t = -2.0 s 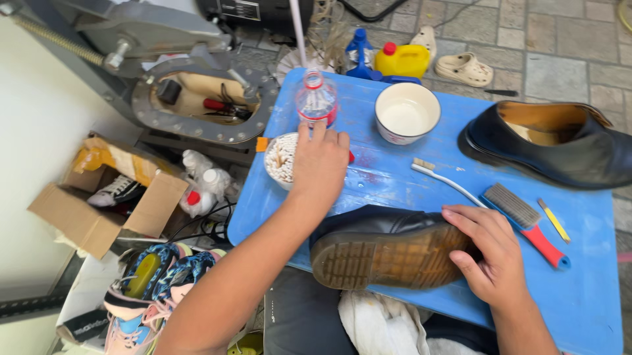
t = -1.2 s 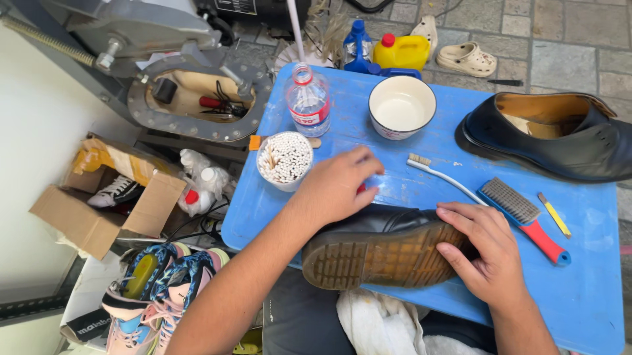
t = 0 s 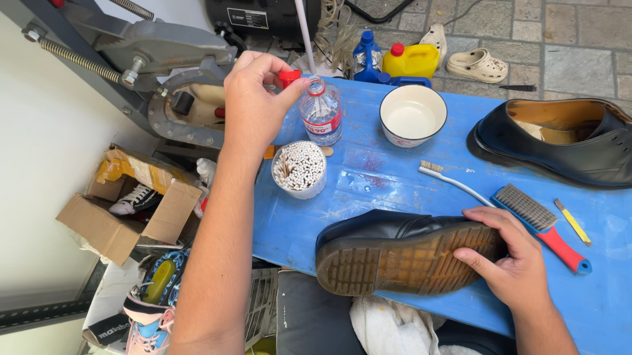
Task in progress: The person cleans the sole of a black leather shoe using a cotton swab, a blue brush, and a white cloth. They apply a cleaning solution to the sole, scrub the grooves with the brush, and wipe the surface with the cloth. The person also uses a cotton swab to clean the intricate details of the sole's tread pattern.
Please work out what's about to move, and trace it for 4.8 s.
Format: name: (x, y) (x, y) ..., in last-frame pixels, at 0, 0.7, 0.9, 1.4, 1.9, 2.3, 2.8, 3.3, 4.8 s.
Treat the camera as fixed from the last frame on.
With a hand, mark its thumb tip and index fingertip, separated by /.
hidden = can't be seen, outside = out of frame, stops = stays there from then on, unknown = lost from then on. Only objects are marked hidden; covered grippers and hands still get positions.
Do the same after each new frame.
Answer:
black leather shoe with brown treaded sole: (407, 253) (404, 254) (404, 254) (401, 256) (392, 254) (397, 257) (400, 253) (395, 255) (394, 249)
red nozzle bottle cap: (288, 77) (309, 76) stops
left hand: (306, 83)/(288, 76) (321, 80)/(317, 64) (323, 80)/(314, 71) (322, 88)/(311, 48) (311, 93)/(314, 46) (289, 106)/(283, 97) (289, 154)/(282, 144) (279, 141)/(274, 135) (317, 91)/(306, 53)
right hand: (455, 253)/(470, 218) (453, 254)/(468, 219) (452, 254)/(467, 218) (466, 242)/(479, 204) (489, 225)/(476, 213) (487, 231)/(480, 229) (488, 228)/(478, 228) (486, 230)/(477, 229) (461, 179)/(468, 173)

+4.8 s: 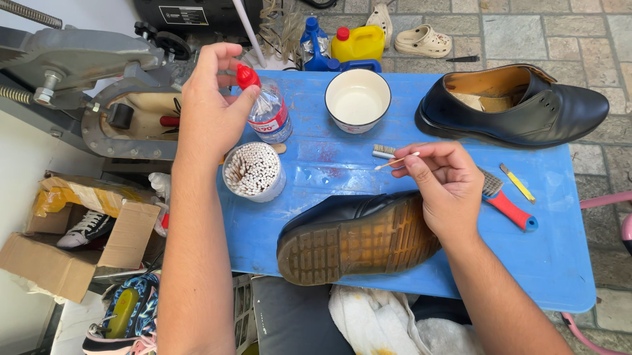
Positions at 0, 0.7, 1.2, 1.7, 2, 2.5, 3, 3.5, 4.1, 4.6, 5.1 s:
black leather shoe with brown treaded sole: (357, 238) (371, 232) (371, 230) (364, 231) (365, 231) (367, 229) stops
wooden cotton swab: (397, 161) (380, 98) (383, 91) (445, 231) (435, 229) (434, 236) (433, 221) (430, 212) (440, 227) (428, 214) (429, 223)
left hand: (258, 88)/(238, 50) (371, 288)/(381, 216) (374, 287)/(383, 209) (378, 279)/(379, 204) (395, 275)/(396, 181) (399, 274)/(402, 177) (416, 227)/(400, 177) (415, 224)/(400, 177) (413, 221)/(400, 175) (412, 215)/(399, 177) (411, 213)/(400, 176)
right hand: (412, 159)/(417, 153) (380, 96)/(387, 96) (387, 89)/(396, 88) (450, 245)/(463, 247) (439, 246)/(444, 248) (432, 254)/(436, 247) (430, 238)/(434, 225) (433, 230)/(433, 218) (436, 227)/(439, 217) (427, 224)/(431, 227) (423, 231)/(427, 237)

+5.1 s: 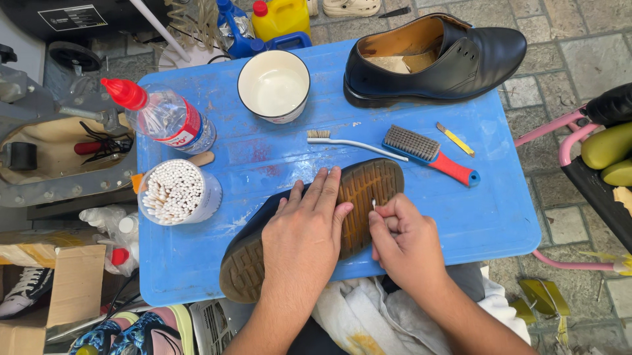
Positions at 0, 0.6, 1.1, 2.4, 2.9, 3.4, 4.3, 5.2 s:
black leather shoe with brown treaded sole: (311, 227) (308, 220) (309, 223) (303, 221) (305, 220) (314, 221) (309, 230) (328, 237)
wooden cotton swab: (375, 207) (374, 189) (384, 198) hidden (369, 182) (378, 186) (392, 192) (456, 136)
left hand: (350, 205)/(332, 168) (346, 198)/(331, 162) (346, 200)/(330, 163) (344, 197)/(329, 161) (329, 196)/(329, 161) (317, 214)/(314, 165) (300, 263)/(297, 242) (314, 233)/(320, 215)
right hand: (371, 217)/(376, 222) (375, 197)/(377, 194) (379, 199)/(379, 188) (384, 195)/(368, 172) (388, 187)/(374, 175) (390, 187)/(384, 178) (396, 193)/(396, 189) (469, 147)/(475, 125)

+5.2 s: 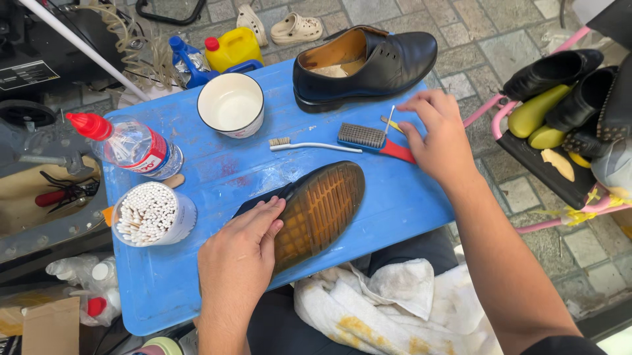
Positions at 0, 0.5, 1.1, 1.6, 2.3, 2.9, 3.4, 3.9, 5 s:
black leather shoe with brown treaded sole: (291, 222) (280, 225) stops
blue scrub brush with red handle: (382, 144) (378, 141) (300, 97) (253, 93) (247, 95) (247, 97) (244, 101) (251, 97) (342, 197)
left hand: (278, 219)/(282, 203) (303, 248)/(286, 189) (296, 265)/(285, 189) (286, 273)/(284, 184) (286, 269)/(285, 183) (286, 269)/(285, 180) (286, 268)/(284, 180) (291, 272)/(284, 180) (295, 265)/(280, 175)
right hand: (402, 127)/(401, 107) (384, 164)/(388, 141) (306, 105)/(303, 87) (261, 96)/(257, 88) (255, 110)/(249, 89) (251, 110)/(252, 94) (247, 114)/(251, 100) (253, 101)/(258, 103) (342, 228)/(345, 204)

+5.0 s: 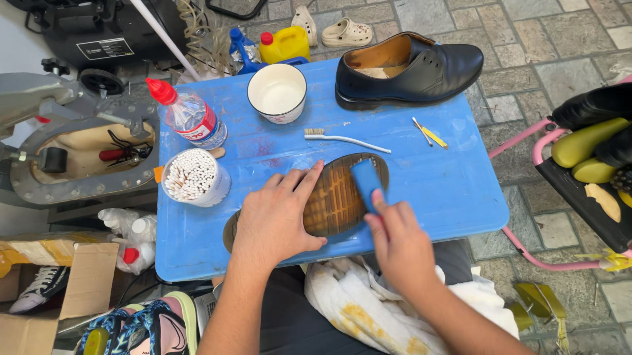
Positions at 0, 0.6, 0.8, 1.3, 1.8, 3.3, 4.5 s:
blue scrub brush with red handle: (372, 194) (379, 212) (385, 181) (385, 169) (380, 172) (365, 164) (368, 192)
left hand: (320, 246)/(320, 159) (321, 246)/(319, 155) (321, 243)/(317, 154) (322, 242)/(315, 157) (322, 241)/(313, 155) (324, 238)/(308, 160) (323, 235)/(306, 158)
right hand: (370, 220)/(376, 197) (380, 235)/(384, 213) (380, 197)/(387, 180) (382, 185)/(388, 167) (380, 189)/(383, 166) (363, 181)/(372, 162) (367, 210)/(369, 187)

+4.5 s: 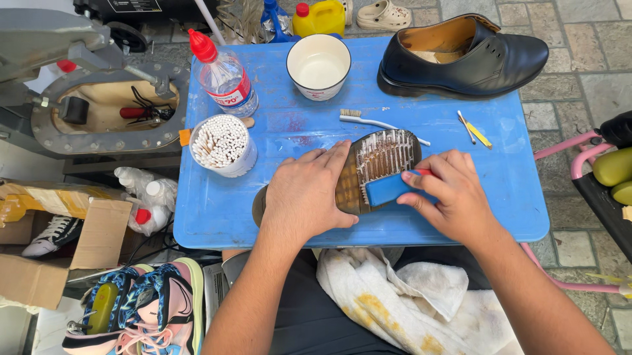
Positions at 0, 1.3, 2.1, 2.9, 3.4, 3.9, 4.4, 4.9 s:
blue scrub brush with red handle: (403, 184) (416, 142) (414, 161) (399, 168) (407, 173) (423, 176) (433, 190) (423, 181)
right hand: (399, 203)/(405, 179) (407, 158)/(421, 140) (410, 179)/(419, 157) (397, 188)/(404, 166) (406, 192)/(411, 171) (428, 190)/(423, 169) (424, 211)/(438, 177) (417, 193)/(430, 172)

